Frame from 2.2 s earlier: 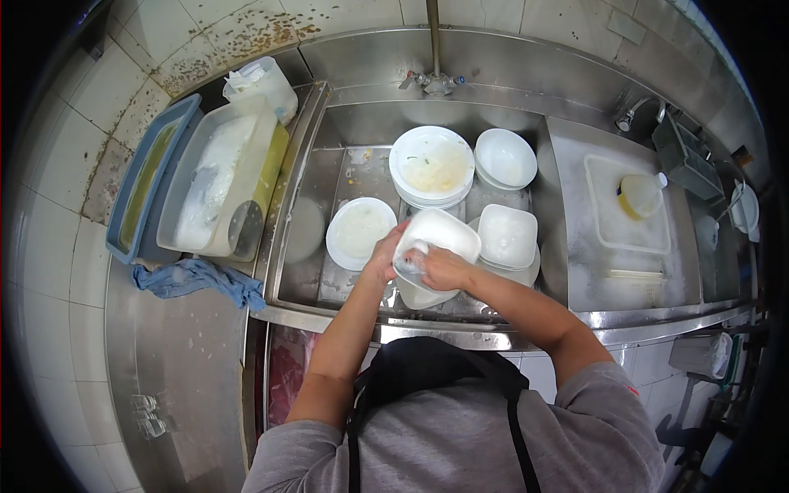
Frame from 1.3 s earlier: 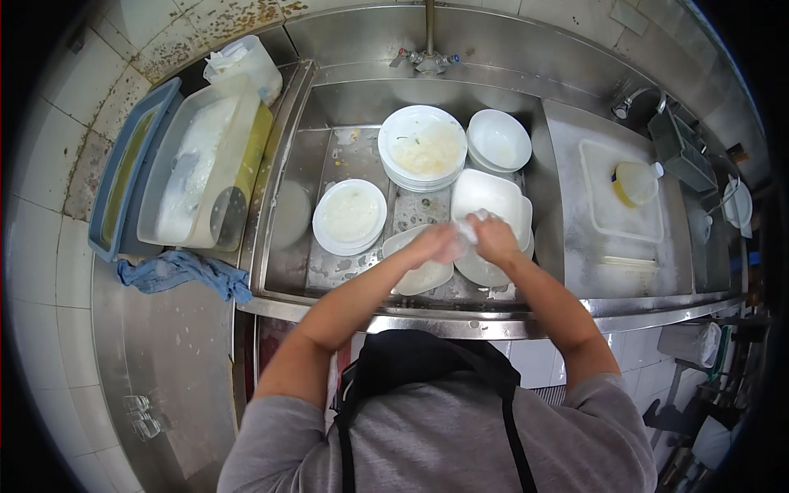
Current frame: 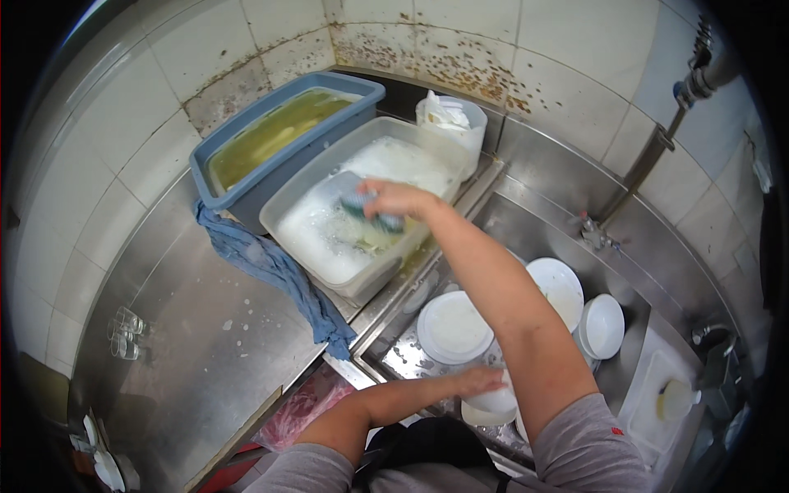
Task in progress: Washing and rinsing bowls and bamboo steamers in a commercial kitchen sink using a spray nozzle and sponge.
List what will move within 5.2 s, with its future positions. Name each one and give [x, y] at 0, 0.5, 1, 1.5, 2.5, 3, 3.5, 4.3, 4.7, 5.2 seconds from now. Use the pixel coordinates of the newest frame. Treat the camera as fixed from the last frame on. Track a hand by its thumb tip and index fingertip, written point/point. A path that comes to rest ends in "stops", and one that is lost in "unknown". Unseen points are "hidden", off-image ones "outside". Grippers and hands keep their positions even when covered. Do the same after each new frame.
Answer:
blue-green sponge: [372, 211] [505, 344] [532, 386] [536, 363] [566, 401] [449, 196] [386, 202] [550, 392] [511, 389] [549, 360]
square white bowl: [492, 391] [540, 347] [550, 371] [551, 389] [583, 391] hidden hidden [589, 404] stops
square white bowl: [486, 415] [486, 415] [486, 415] [486, 415] [483, 388] [490, 395] [465, 319] [535, 359] [530, 361] [565, 362]
left hand: [501, 385]/[500, 377] [487, 313]/[505, 322] [512, 321]/[519, 327] [509, 381]/[519, 361] [452, 410]/[465, 398] [474, 414]/[470, 408] [429, 286]/[443, 296] [497, 314]/[512, 321] [506, 337]/[510, 341] [540, 334]/[541, 334]
right hand: [367, 215]/[357, 196] [487, 360]/[499, 344] [533, 370]/[535, 351] [540, 375]/[548, 346] [558, 422]/[563, 403] [463, 220]/[442, 187] [392, 213]/[366, 197] [552, 377]/[548, 361] [514, 398]/[513, 380] [532, 378]/[546, 353]

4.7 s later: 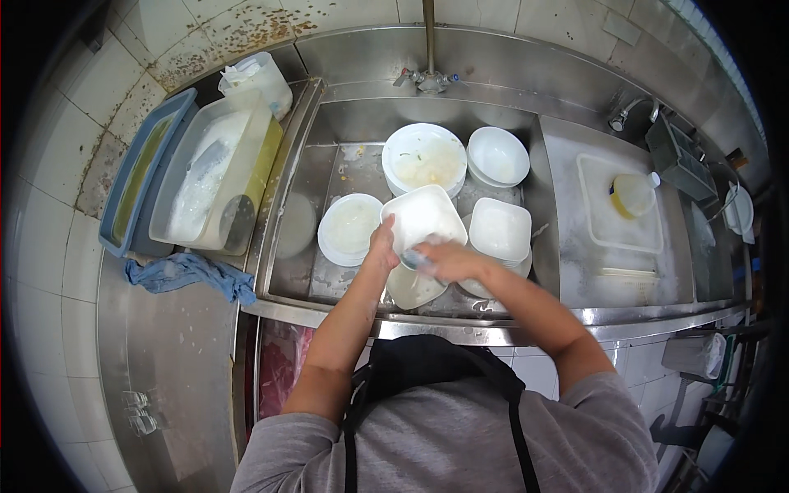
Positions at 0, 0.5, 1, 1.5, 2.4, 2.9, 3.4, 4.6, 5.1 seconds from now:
blue-green sponge: [420, 256] [437, 211] [492, 238] [442, 256] [414, 234] [397, 236] [431, 244] hidden [180, 204]
square white bowl: [425, 222] [456, 204] [507, 227] [498, 226] [498, 226] [498, 226] [498, 226] hidden hidden
square white bowl: [415, 286] [415, 286] [415, 273] [412, 276] [413, 216] [409, 206] [432, 204] [493, 221] [488, 226]
left hand: [393, 214]/[404, 218] [416, 193]/[425, 194] [419, 316]/[416, 298] [407, 306]/[418, 295] [403, 210]/[396, 210] [370, 208]/[391, 205] [403, 211]/[402, 214] [199, 163]/[186, 144] [468, 227]/[455, 206]
right hand: [428, 263]/[418, 247] [431, 234]/[429, 205] [495, 254]/[492, 238] [444, 263]/[445, 240] [399, 254]/[406, 226] [405, 261]/[391, 233] [442, 260]/[429, 234] [520, 233]/[521, 224] [524, 217]/[527, 217]

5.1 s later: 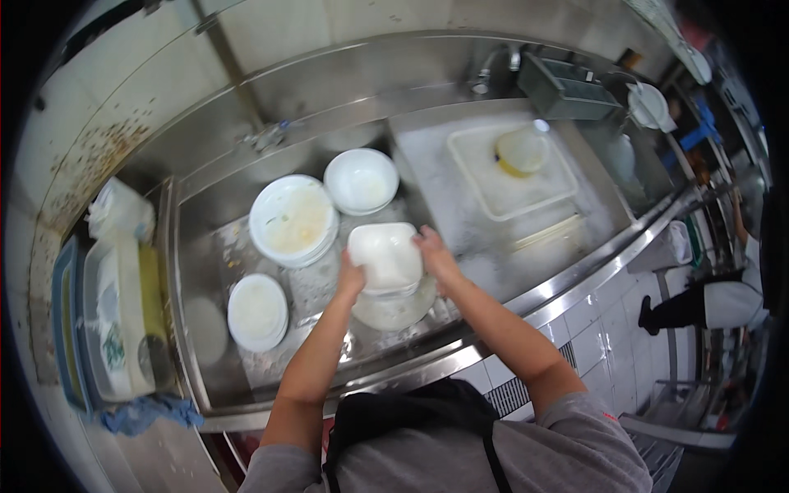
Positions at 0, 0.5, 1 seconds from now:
square white bowl: [385, 256] [393, 257] [377, 278]
left hand: [367, 263]/[349, 246] [354, 238]/[380, 243] [367, 282]/[371, 278]
right hand: [415, 236]/[422, 230] [432, 247]/[412, 252] [413, 244]/[406, 251]

